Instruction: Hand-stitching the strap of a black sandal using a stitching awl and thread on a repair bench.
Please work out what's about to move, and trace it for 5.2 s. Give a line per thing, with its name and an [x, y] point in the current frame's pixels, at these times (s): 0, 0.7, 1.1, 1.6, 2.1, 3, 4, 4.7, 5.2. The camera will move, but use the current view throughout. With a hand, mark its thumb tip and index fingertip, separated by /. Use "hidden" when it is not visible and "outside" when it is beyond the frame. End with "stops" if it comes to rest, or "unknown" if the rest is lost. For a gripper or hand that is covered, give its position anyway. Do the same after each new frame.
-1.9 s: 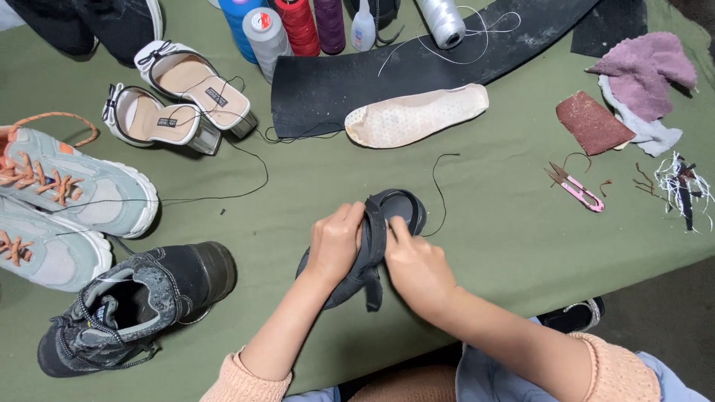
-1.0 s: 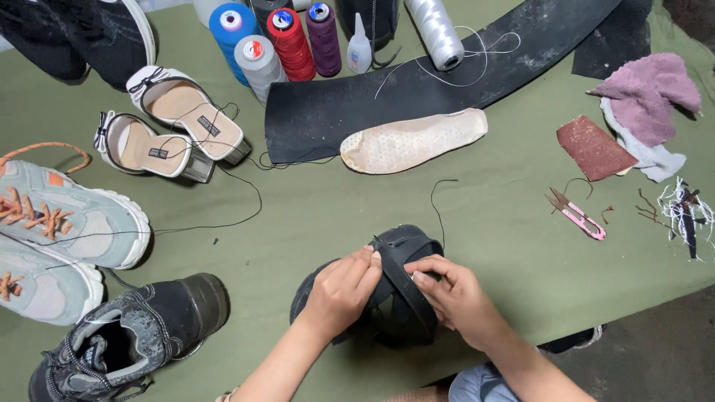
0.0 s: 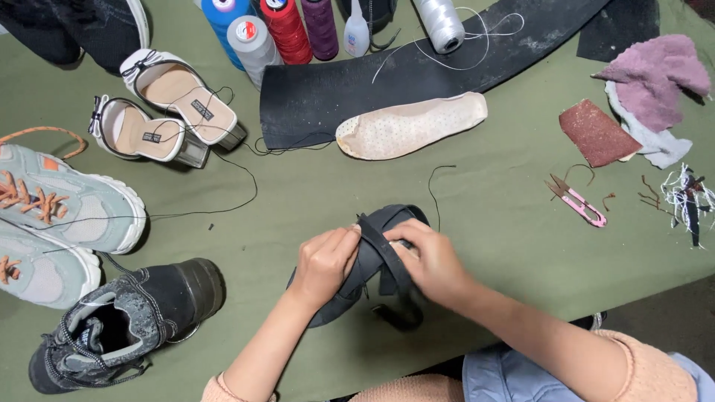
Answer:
black sandal: [369, 264] [397, 299] [400, 306] [402, 304] [394, 291] [369, 276] [396, 315] [392, 325] [392, 319]
wooden-handled stitching awl: hidden [444, 314] [445, 324] [448, 326] [432, 305] [409, 254] [510, 286] [438, 277] [432, 280]
short black stitching thread: [432, 194] [432, 194] [432, 194] [439, 217] [441, 211] [449, 231] [449, 231] [455, 248] [457, 248]
left hand: [359, 237]/[357, 242] [412, 324]/[418, 310] [398, 300]/[411, 279] [404, 285]/[404, 292] [400, 289]/[400, 279] [358, 238]/[365, 240] [405, 320]/[414, 311] [423, 328]/[434, 317] [415, 329]/[422, 317]
right hand: [392, 244]/[380, 239] [437, 316]/[435, 304] [440, 322]/[434, 309] [442, 327]/[436, 315] [427, 302]/[426, 299] [424, 268]/[414, 257] [484, 298]/[475, 297] [430, 292]/[472, 300] [420, 299]/[434, 308]

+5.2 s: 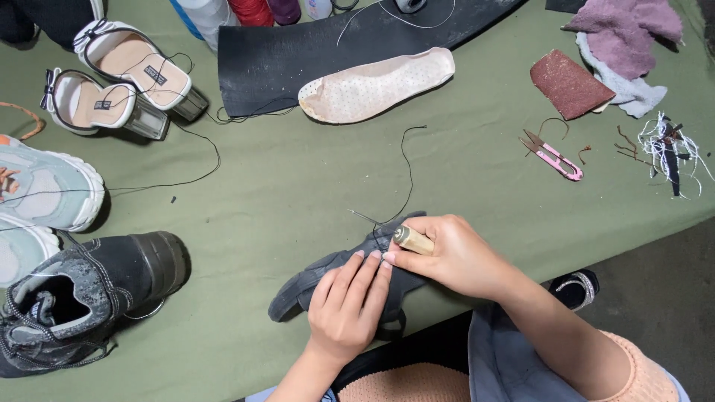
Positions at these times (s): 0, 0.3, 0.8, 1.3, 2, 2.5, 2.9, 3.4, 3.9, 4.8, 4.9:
wooden-handled stitching awl: [399, 234] [440, 217] [451, 260] [451, 270] [448, 265] [447, 268] [439, 276] [443, 276] [449, 269] stops
left hand: [377, 279]/[386, 267] [368, 262]/[375, 256] [377, 257]/[373, 280] [375, 266]/[378, 277] [375, 274]/[383, 270] [375, 271]/[381, 274] [377, 271]/[382, 275] [378, 270]/[382, 278] [378, 270]/[382, 273] [360, 274]/[374, 293] [361, 268]/[376, 285]
right hand: [387, 255]/[402, 263] [437, 225]/[425, 206] [452, 273]/[436, 253] [455, 280]/[441, 269] [451, 275]/[439, 263] [449, 279]/[438, 267] [443, 287]/[431, 276] [448, 287]/[436, 277] [452, 280]/[442, 268] stops

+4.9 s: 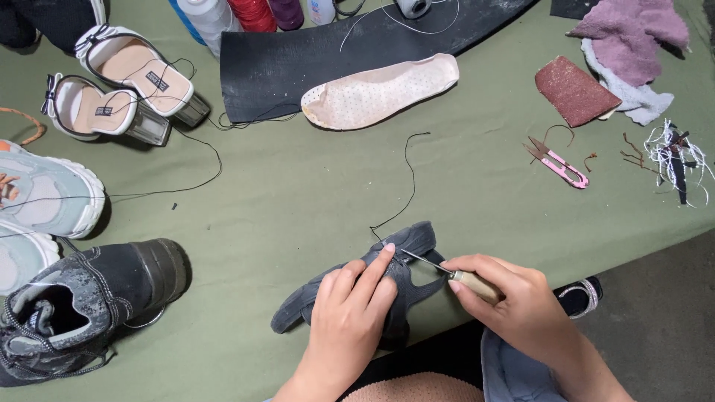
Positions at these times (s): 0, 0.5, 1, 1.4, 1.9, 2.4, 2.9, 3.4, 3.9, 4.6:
black sandal: [362, 278] [358, 251] [340, 249] [339, 248] [359, 275] [377, 287] stops
wooden-handled stitching awl: [455, 275] [493, 257] [391, 244] [386, 234] [436, 303] [432, 310] [428, 313] [430, 305] [424, 296] [426, 297]
left hand: [364, 277]/[379, 294] [352, 237]/[355, 221] [340, 209]/[342, 224] [327, 217]/[349, 217] [363, 276]/[376, 265] [375, 272]/[381, 276] [377, 270]/[384, 274] [380, 276]/[385, 276] [378, 281]/[382, 273] [378, 281]/[381, 270]
right hand: [456, 285]/[448, 272] [491, 275]/[499, 247] [400, 256]/[395, 240] [394, 243]/[392, 232] [443, 310]/[439, 297] [427, 314]/[434, 303] [424, 315]/[428, 310] [419, 307]/[421, 289] [419, 308]/[425, 291] [426, 310]/[425, 288]

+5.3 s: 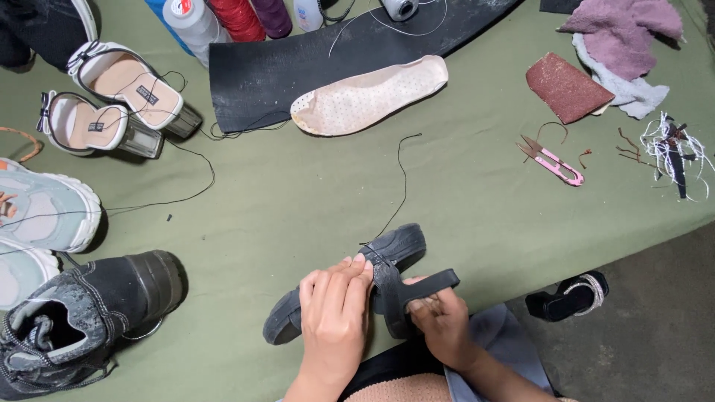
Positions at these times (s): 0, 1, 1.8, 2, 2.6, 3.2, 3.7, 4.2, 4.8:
black sandal: [366, 284] [366, 284] [364, 282] [364, 283] [369, 284] [341, 203] [326, 189] [319, 193] [322, 184]
wooden-handled stitching awl: hidden hidden [412, 291] [411, 291] [415, 293] [388, 239] [379, 219] [380, 217] hidden
short black stitching thread: [406, 190] [406, 190] [400, 193] [402, 193] [398, 195] [404, 143] [310, 203] [201, 272] [216, 261]
left hand: [365, 270]/[368, 275] [368, 280]/[369, 272] [351, 255]/[347, 267] [355, 261]/[354, 252] [370, 274]/[360, 267] [331, 191]/[316, 196] [318, 188]/[295, 174] [298, 217]/[288, 190] [311, 160]/[311, 155]
right hand: [414, 301]/[408, 287] [404, 296]/[398, 273] [413, 298]/[399, 282] [417, 297]/[399, 279] [410, 307]/[402, 288] [377, 233]/[361, 208] [369, 214]/[361, 194] [370, 214]/[360, 192] [363, 212]/[355, 191]

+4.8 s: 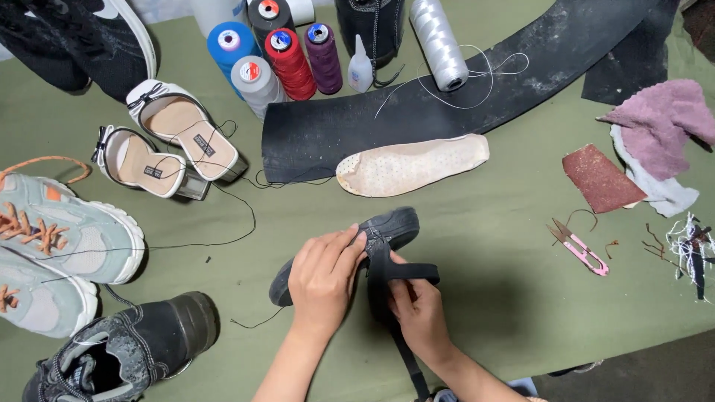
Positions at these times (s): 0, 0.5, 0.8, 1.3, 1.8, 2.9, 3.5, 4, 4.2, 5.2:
black sandal: [362, 255] [359, 250] [361, 254] [361, 256] [361, 258] [355, 244] [349, 247] stops
wooden-handled stitching awl: hidden hidden hidden hidden hidden [403, 270] [399, 252] [404, 253] [406, 252] [410, 269]
left hand: [361, 244]/[360, 238] [357, 237]/[352, 245] [359, 247]/[360, 231] [360, 247]/[361, 237] [362, 249]/[362, 238] [357, 235]/[353, 220] [355, 216]/[355, 216] [352, 209]/[352, 229] [352, 201]/[352, 225] [356, 212]/[350, 225]
right hand: [394, 278]/[387, 254] [396, 277]/[386, 252] [394, 278]/[389, 253] [396, 281]/[410, 305] [401, 286]/[394, 282] [400, 268]/[389, 261] [396, 253]/[378, 229] [410, 256]/[389, 240] [411, 254]/[391, 240] [414, 261]/[387, 257]

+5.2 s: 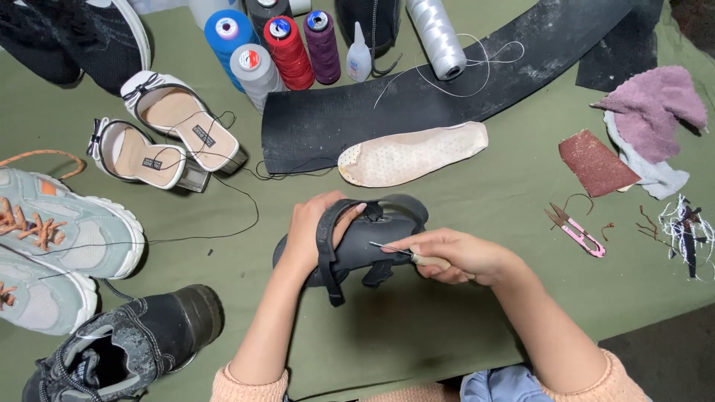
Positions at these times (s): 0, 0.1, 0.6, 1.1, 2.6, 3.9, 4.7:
wooden-handled stitching awl: [412, 257] [413, 255] [447, 269] [447, 268] [412, 239] [415, 241] [406, 243]
short black stitching thread: [261, 323] [261, 323] [261, 323] [261, 323] hidden [395, 261] [375, 260]
left hand: [358, 201]/[352, 215] [359, 205]/[351, 214] [364, 213]/[360, 214] [362, 213]/[358, 226] [367, 231]/[359, 225] [359, 181]/[355, 216] [353, 218]/[309, 188]
right hand: [416, 249]/[389, 246] [419, 251]/[394, 245] [448, 281]/[432, 258] [449, 276]/[450, 268] [413, 243]/[401, 231] [417, 248]/[406, 236] [409, 251]/[400, 240]

